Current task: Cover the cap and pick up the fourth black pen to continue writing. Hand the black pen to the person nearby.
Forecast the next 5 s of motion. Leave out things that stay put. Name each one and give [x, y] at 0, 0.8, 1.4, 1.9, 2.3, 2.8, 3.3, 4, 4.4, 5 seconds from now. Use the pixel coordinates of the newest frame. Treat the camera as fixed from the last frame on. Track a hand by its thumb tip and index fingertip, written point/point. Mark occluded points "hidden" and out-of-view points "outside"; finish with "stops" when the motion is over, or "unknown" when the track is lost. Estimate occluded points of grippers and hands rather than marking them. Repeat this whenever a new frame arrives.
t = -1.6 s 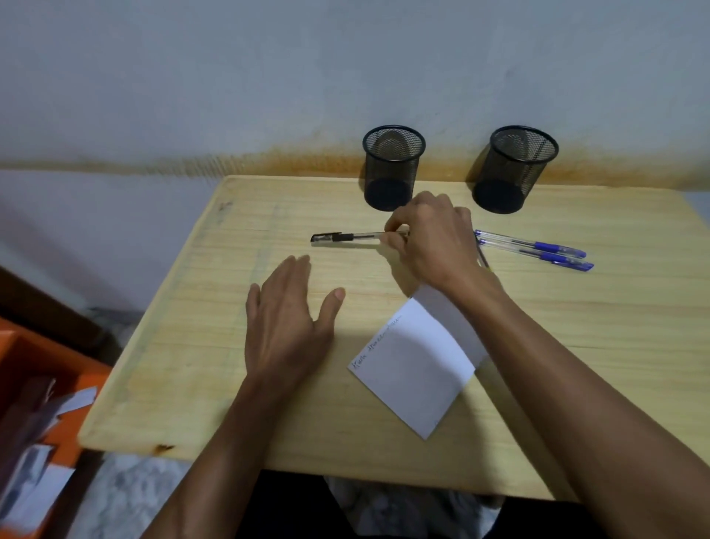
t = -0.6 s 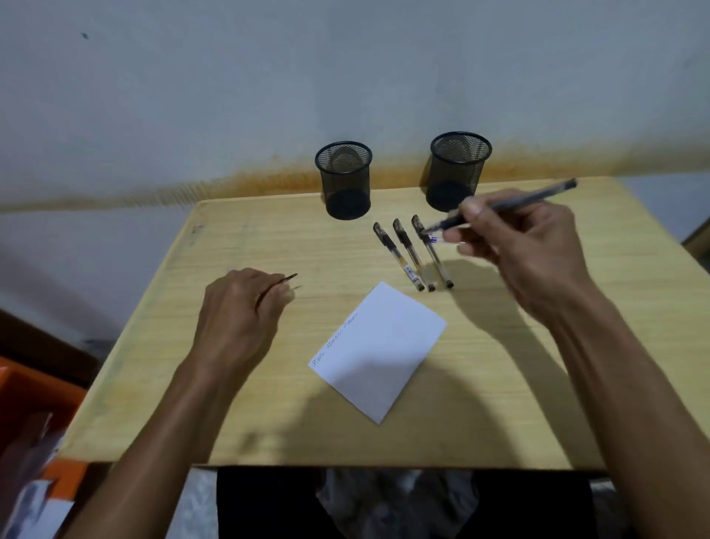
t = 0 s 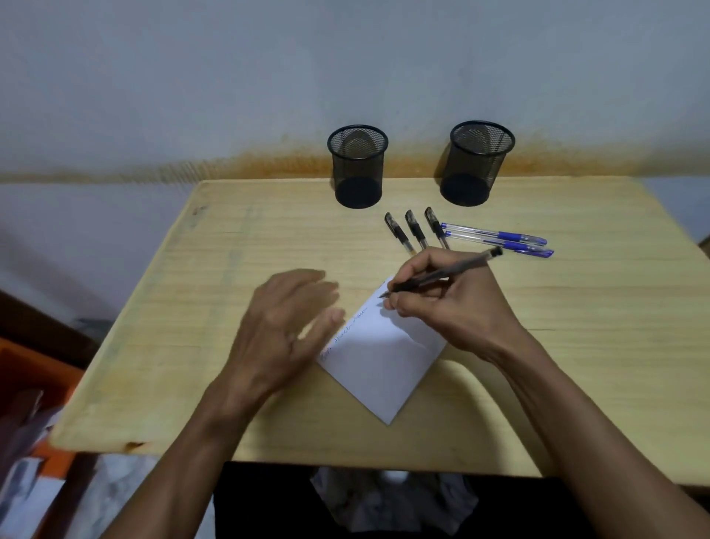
black pen: [442, 273] [429, 286] [439, 277] [454, 275] [443, 300] [451, 283] [457, 256] [456, 272] [518, 268] outside
black pen cap: [294, 280] [292, 280] [292, 280] [292, 279] [292, 279] [292, 279] [344, 273] [373, 292] [435, 280] outside
left hand: [335, 307]/[329, 286] [355, 340]/[354, 319] [355, 339]/[356, 321] [337, 300]/[333, 270] [351, 300]/[355, 289] [296, 280]/[292, 277] [329, 284]/[333, 269] [366, 294]/[379, 286] [423, 281]/[435, 276] outside
right hand: [394, 302]/[398, 284] [386, 301]/[394, 302] [394, 290]/[406, 295] [394, 273]/[403, 266] [384, 304]/[396, 296] [411, 289]/[413, 269] [436, 264]/[433, 250] [425, 281]/[425, 270] [493, 274]/[493, 252] outside

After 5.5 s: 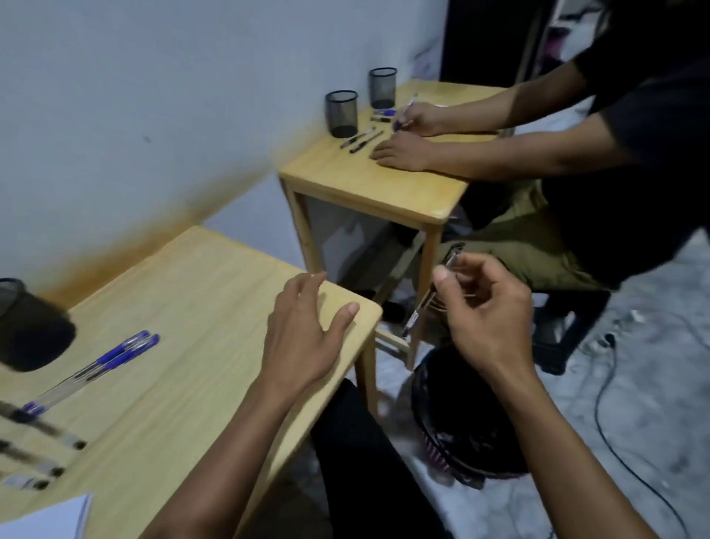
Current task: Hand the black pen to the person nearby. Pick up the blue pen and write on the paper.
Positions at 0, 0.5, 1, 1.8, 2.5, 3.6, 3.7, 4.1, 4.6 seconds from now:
black pen: [433, 291] [488, 348] hidden hidden hidden hidden hidden hidden hidden
black pen cap: [453, 257] [498, 326] hidden hidden hidden hidden hidden hidden hidden
blue pen: [98, 372] [98, 372] [98, 372] [98, 372] [104, 368] outside outside outside [28, 478]
blue pen cap: [144, 345] [144, 345] [144, 345] [144, 345] hidden outside outside outside outside
left hand: [352, 301]/[324, 274] [363, 309]/[322, 288] [366, 310]/[324, 286] [233, 337]/[208, 308] outside outside outside outside outside
right hand: [440, 267]/[446, 262] [492, 330]/[495, 329] [479, 329]/[505, 322] [273, 285]/[274, 270] [105, 353]/[115, 357] outside outside outside outside

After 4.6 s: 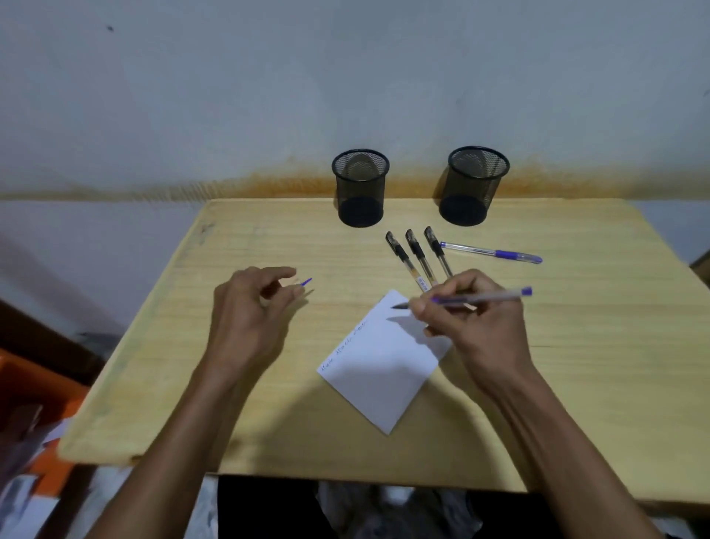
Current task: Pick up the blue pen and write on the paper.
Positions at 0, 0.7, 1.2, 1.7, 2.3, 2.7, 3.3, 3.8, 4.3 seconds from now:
blue pen: [464, 298] [420, 343] [380, 344] [374, 344] [378, 342] [381, 339] [387, 340] [428, 311] [474, 343]
blue pen cap: [302, 284] [288, 290] stops
left hand: [298, 285]/[296, 275] [323, 354]/[317, 316] [335, 381]/[343, 343] [334, 381]/[342, 340] [334, 383]/[342, 342] [335, 382]/[342, 343] [334, 382]/[343, 343] [336, 382]/[343, 345] [286, 296]/[282, 291]
right hand: [418, 307]/[438, 303] [370, 362]/[372, 350] [339, 362]/[350, 359] [330, 363]/[349, 362] [337, 362]/[355, 361] [339, 361]/[353, 358] [345, 358]/[362, 356] [378, 325]/[392, 325] [409, 341]/[422, 332]

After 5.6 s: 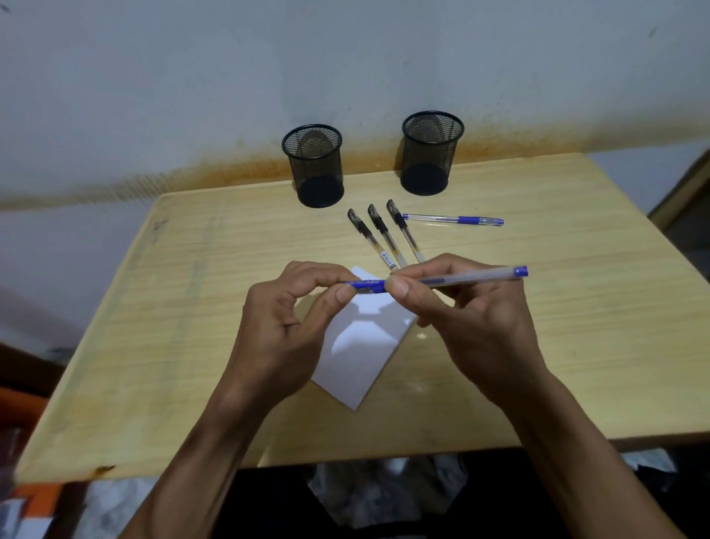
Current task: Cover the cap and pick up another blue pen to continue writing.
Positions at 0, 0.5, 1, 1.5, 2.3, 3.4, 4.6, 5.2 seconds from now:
blue pen: [438, 280] [403, 298] [465, 263] stops
blue pen cap: [364, 287] [368, 279] [450, 236] stops
blue pen: [453, 219] [453, 219] [453, 219] [451, 219] [369, 242] [410, 280] [376, 305] [377, 310]
blue pen cap: [493, 221] [493, 221] [493, 221] [440, 240] [325, 281] [262, 272] [252, 283] [252, 283]
left hand: [346, 285]/[358, 278] [353, 267]/[358, 271] [289, 282]/[266, 262] [290, 281]/[264, 259] [310, 289]/[307, 263] [259, 274]/[253, 270] [309, 355]/[309, 319] [310, 355]/[311, 319]
right hand: [398, 281]/[398, 281] [405, 302]/[410, 298] [468, 259]/[471, 274] [460, 207]/[459, 211] [353, 252]/[354, 251] [368, 292]/[369, 285] [327, 326]/[344, 323] [324, 327]/[341, 326]

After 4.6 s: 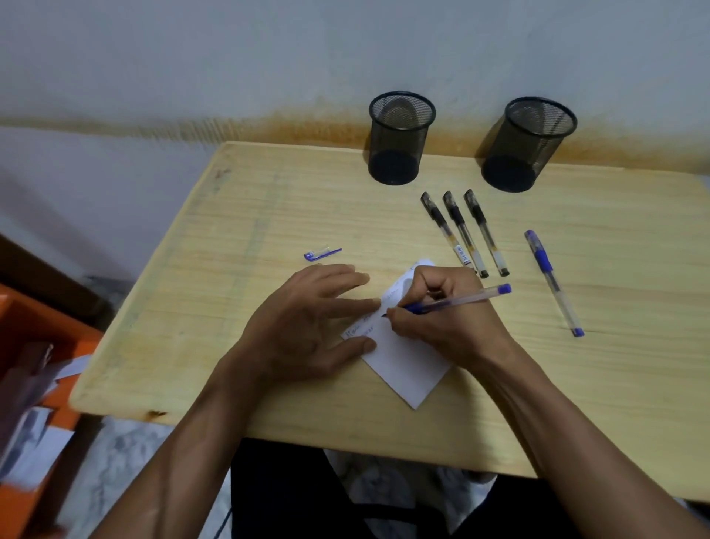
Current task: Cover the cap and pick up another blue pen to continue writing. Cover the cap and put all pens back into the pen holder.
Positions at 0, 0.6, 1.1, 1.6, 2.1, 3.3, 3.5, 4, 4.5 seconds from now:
blue pen: [448, 302] [449, 308] [450, 298] [455, 295] [454, 295] [534, 313] [549, 287] [538, 285] [535, 287]
blue pen cap: [322, 255] [322, 255] [322, 255] [322, 255] [322, 255] [327, 254] [369, 247] [415, 284] [442, 283]
left hand: [371, 341]/[374, 303] [372, 341]/[375, 304] [370, 340]/[374, 303] [371, 340]/[375, 303] [370, 340]/[374, 302] [327, 256]/[323, 254] [362, 252]/[370, 247] [408, 288]/[417, 273] [436, 284]/[448, 274]
right hand: [394, 314]/[413, 315] [390, 315]/[411, 317] [394, 309]/[416, 312] [398, 307]/[420, 311] [400, 307]/[420, 309] [472, 308]/[477, 292] [493, 287]/[496, 275] [472, 283]/[478, 278] [479, 284]/[485, 279]

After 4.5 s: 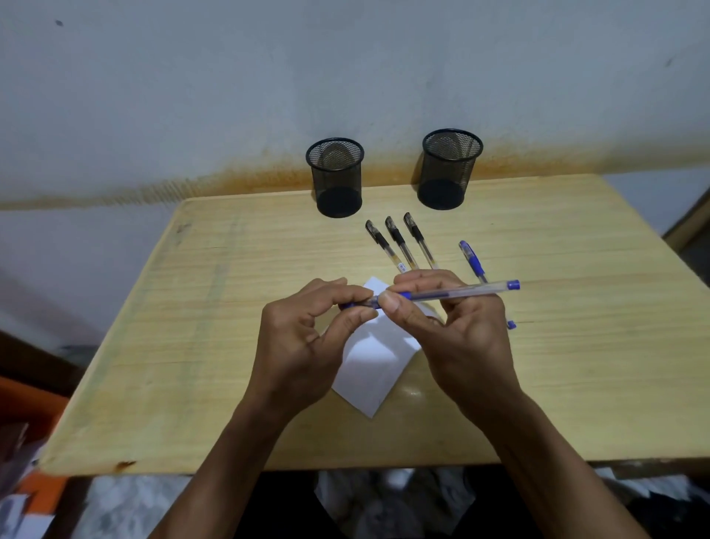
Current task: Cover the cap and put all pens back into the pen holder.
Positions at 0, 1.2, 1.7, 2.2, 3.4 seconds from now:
blue pen: [486, 282] [486, 282] [486, 282] [470, 243] [464, 149]
blue pen cap: [467, 250] [467, 250] [467, 250] [453, 240] [463, 148]
blue pen: [435, 295] [482, 290] [484, 288] [470, 258] [457, 152]
blue pen cap: [358, 303] [467, 254] [465, 252] [457, 251] [461, 137]
bunch of three black pens: [403, 247] [403, 247] [403, 247] [432, 239] [311, 156]
left hand: [359, 305]/[367, 295] [398, 269]/[383, 243] [406, 241]/[361, 269] [423, 255]/[406, 238] [325, 134]/[325, 138]
right hand: [389, 299]/[392, 295] [501, 274]/[500, 285] [474, 272]/[506, 279] [477, 275]/[484, 253] [442, 134]/[448, 130]

